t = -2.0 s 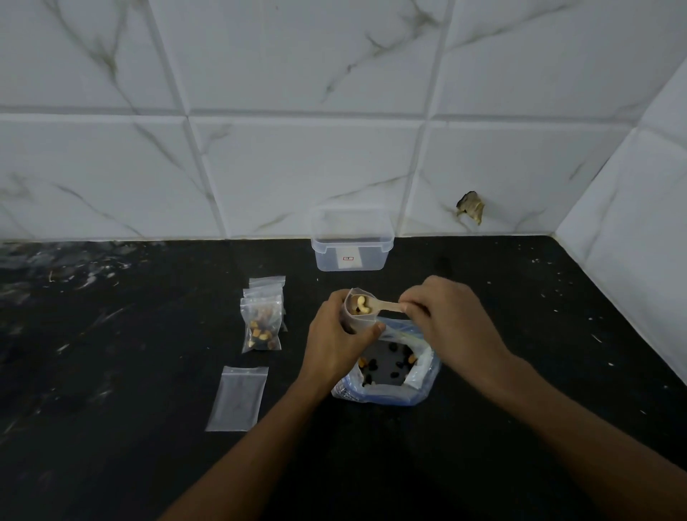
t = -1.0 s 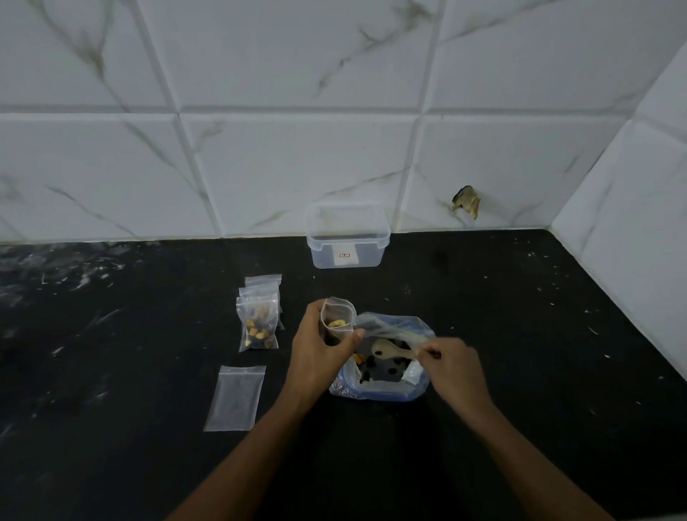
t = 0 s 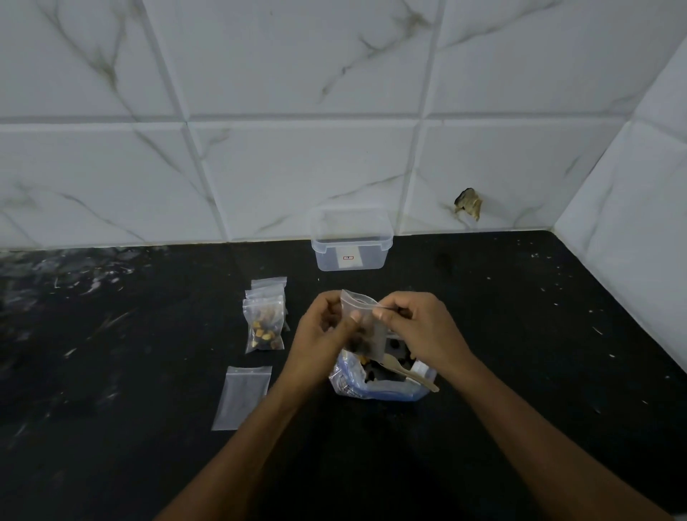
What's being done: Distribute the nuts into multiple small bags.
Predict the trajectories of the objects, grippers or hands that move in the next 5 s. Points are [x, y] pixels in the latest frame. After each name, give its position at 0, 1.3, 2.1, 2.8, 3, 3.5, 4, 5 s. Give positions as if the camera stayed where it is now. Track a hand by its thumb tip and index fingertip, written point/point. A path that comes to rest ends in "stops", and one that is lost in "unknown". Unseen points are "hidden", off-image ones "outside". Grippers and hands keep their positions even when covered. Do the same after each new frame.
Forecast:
small clear zip bag: [364, 324] [364, 333] [362, 338] [287, 325] [264, 318] [261, 335] stops
small clear zip bag: [242, 397] [242, 397] [242, 397] [242, 397] [242, 397] [242, 397] [234, 392] [295, 367]
left hand: [357, 315]/[357, 301] [348, 309]/[353, 314] [352, 318]/[356, 316] [267, 327]/[263, 316] [239, 325]/[243, 317] [236, 345]/[247, 333] [226, 380]/[221, 378] [286, 346]/[292, 349]
right hand: [377, 312]/[371, 316] [383, 314]/[379, 315] [380, 320]/[375, 325] [292, 337]/[296, 334] [271, 323]/[272, 321] [277, 337]/[273, 339] [275, 366]/[283, 370] [322, 339]/[320, 338]

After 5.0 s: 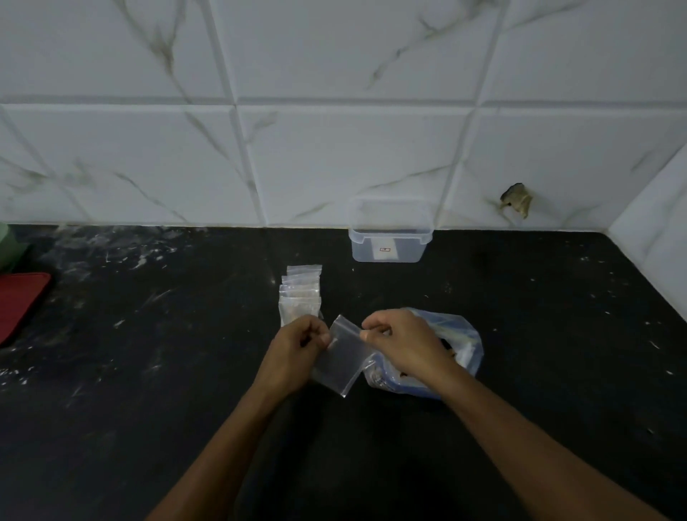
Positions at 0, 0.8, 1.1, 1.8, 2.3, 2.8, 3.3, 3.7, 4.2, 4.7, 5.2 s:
wooden spoon: [443, 372] [443, 372] [443, 372] [443, 372] [442, 364] [423, 359] [418, 355] [447, 332] [444, 302] [446, 285] [429, 367]
small clear zip bag: [342, 357] [426, 355] [441, 365] [453, 334] [416, 341] [407, 346] [407, 343] [408, 330] [425, 317] [411, 311] [399, 341]
left hand: [324, 334]/[330, 337] [405, 334]/[413, 349] [410, 339]/[399, 348] [443, 349]/[439, 304] [413, 359]/[403, 315] [406, 366]/[398, 324] [405, 364]/[393, 324] [404, 350]/[394, 310] [426, 333]/[403, 294] [417, 322]/[396, 293] [403, 357]/[389, 320]
right hand: [361, 331]/[358, 329] [417, 343]/[410, 352] [439, 333]/[442, 338] [449, 299]/[458, 324] [451, 371]/[451, 363] [436, 358]/[424, 361] [433, 351]/[423, 353] [473, 333]/[461, 335] [466, 287]/[453, 296] [474, 281]/[463, 284] [450, 348]/[449, 361]

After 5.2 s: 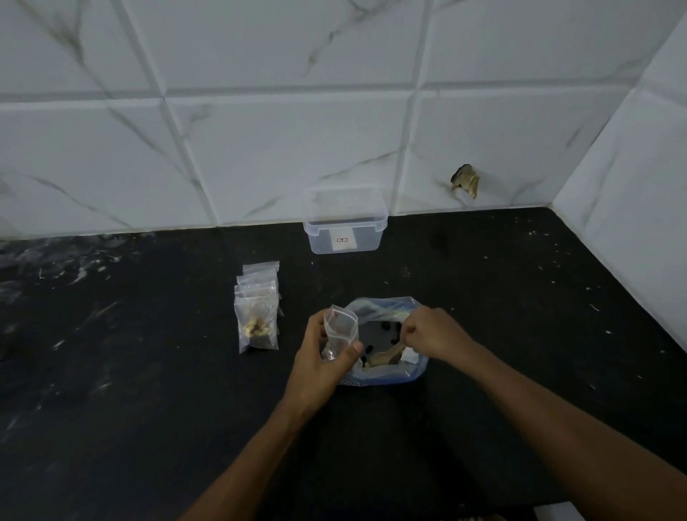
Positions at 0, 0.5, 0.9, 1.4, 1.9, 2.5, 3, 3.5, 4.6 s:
wooden spoon: [392, 352] [380, 344] [396, 327] [404, 275] [369, 294] [404, 334] [369, 347] [388, 332] [368, 289]
small clear zip bag: [339, 334] [340, 336] [333, 323] [358, 303] [359, 300] [327, 323] [337, 329] [329, 325] [357, 295]
left hand: [359, 346]/[344, 311] [363, 349]/[347, 314] [354, 333]/[334, 301] [379, 318]/[356, 283] [381, 312]/[361, 284] [347, 331]/[330, 306] [359, 341]/[342, 311] [347, 336]/[332, 306] [378, 304]/[358, 278]
right hand: [408, 333]/[409, 345] [391, 336]/[382, 343] [419, 321]/[410, 327] [431, 264]/[419, 268] [398, 340]/[393, 323] [416, 331]/[414, 343] [376, 342]/[368, 352] [408, 330]/[401, 334] [394, 326]/[392, 320]

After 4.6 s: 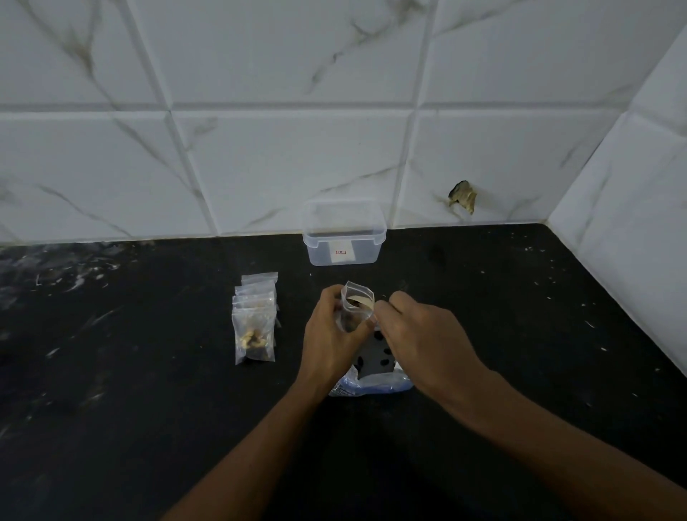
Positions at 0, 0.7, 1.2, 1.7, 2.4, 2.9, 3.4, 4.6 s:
wooden spoon: [366, 303] [394, 358] [369, 363] [405, 323] [374, 305] [398, 286] [399, 365] [402, 364]
small clear zip bag: [355, 308] [328, 346] [332, 347] [335, 324] [357, 309] [344, 309] [336, 316] [359, 316]
left hand: [375, 317]/[356, 291] [345, 356]/[332, 330] [351, 356]/[338, 329] [351, 336]/[337, 307] [378, 319]/[359, 291] [366, 317]/[346, 293] [358, 324]/[337, 299] [345, 296]/[355, 295]
right hand: [392, 340]/[390, 335] [403, 361]/[403, 373] [383, 357]/[374, 367] [431, 328]/[419, 329] [389, 326]/[393, 329] [423, 290]/[415, 286] [416, 365]/[410, 370] [377, 298]/[368, 309]

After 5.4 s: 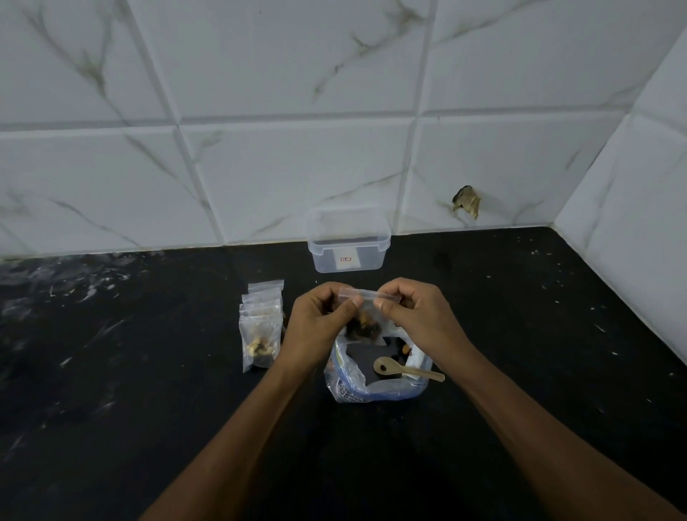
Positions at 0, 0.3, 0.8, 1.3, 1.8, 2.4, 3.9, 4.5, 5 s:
small clear zip bag: [366, 317] [368, 315] [371, 317] [368, 319] [364, 319] [363, 325] [275, 347] [264, 362] [261, 361]
left hand: [355, 301]/[361, 299] [364, 298]/[369, 297] [353, 298]/[358, 300] [348, 301]/[353, 301] [345, 302]/[349, 299] [364, 305]/[369, 305] [244, 360]/[248, 338] [240, 377]/[249, 355] [246, 377]/[253, 365]
right hand: [376, 302]/[372, 304] [375, 302]/[373, 300] [380, 299]/[377, 299] [387, 302]/[385, 301] [386, 303]/[382, 302] [375, 308]/[369, 308] [282, 352]/[280, 348] [271, 365]/[272, 363] [271, 366]/[277, 362]

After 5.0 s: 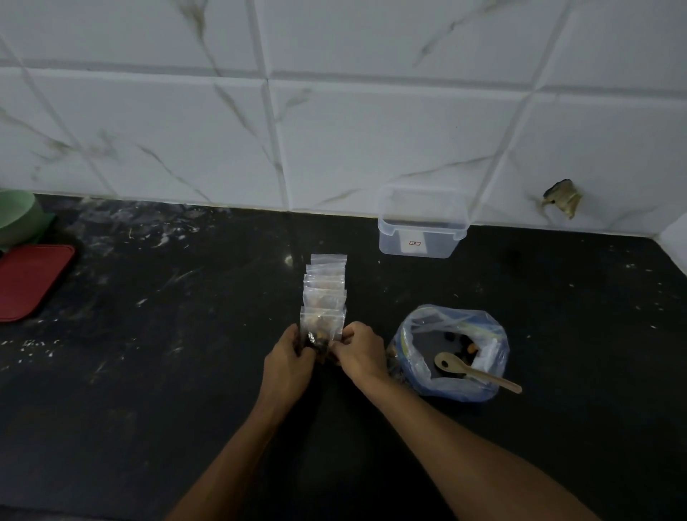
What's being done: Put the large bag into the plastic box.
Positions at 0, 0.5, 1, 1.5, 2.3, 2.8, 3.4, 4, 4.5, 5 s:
wooden spoon: [476, 373] [476, 373] [478, 374] [471, 368] [444, 430] [441, 439] [443, 445] stops
large blue-rimmed zip bag of nuts: [450, 352] [450, 352] [450, 352] [450, 352] [450, 352] [450, 352] [450, 352] [450, 353] [447, 338] [455, 345]
left hand: [310, 349]/[319, 339] [364, 324]/[371, 308] [400, 344]/[411, 334] [398, 350]/[408, 343] [380, 348]/[388, 337] [384, 347]/[392, 339] [393, 336]/[397, 342] [412, 337]/[403, 334] [386, 312]/[382, 307] [386, 316]/[391, 309]
right hand: [332, 341]/[338, 338] [469, 330]/[467, 322] [501, 378]/[504, 376] [484, 402]/[477, 385] [482, 429]/[471, 429] [475, 439]/[467, 439] [513, 366]/[509, 374] [486, 364]/[487, 349] [511, 335]/[493, 344] [526, 348]/[530, 351]

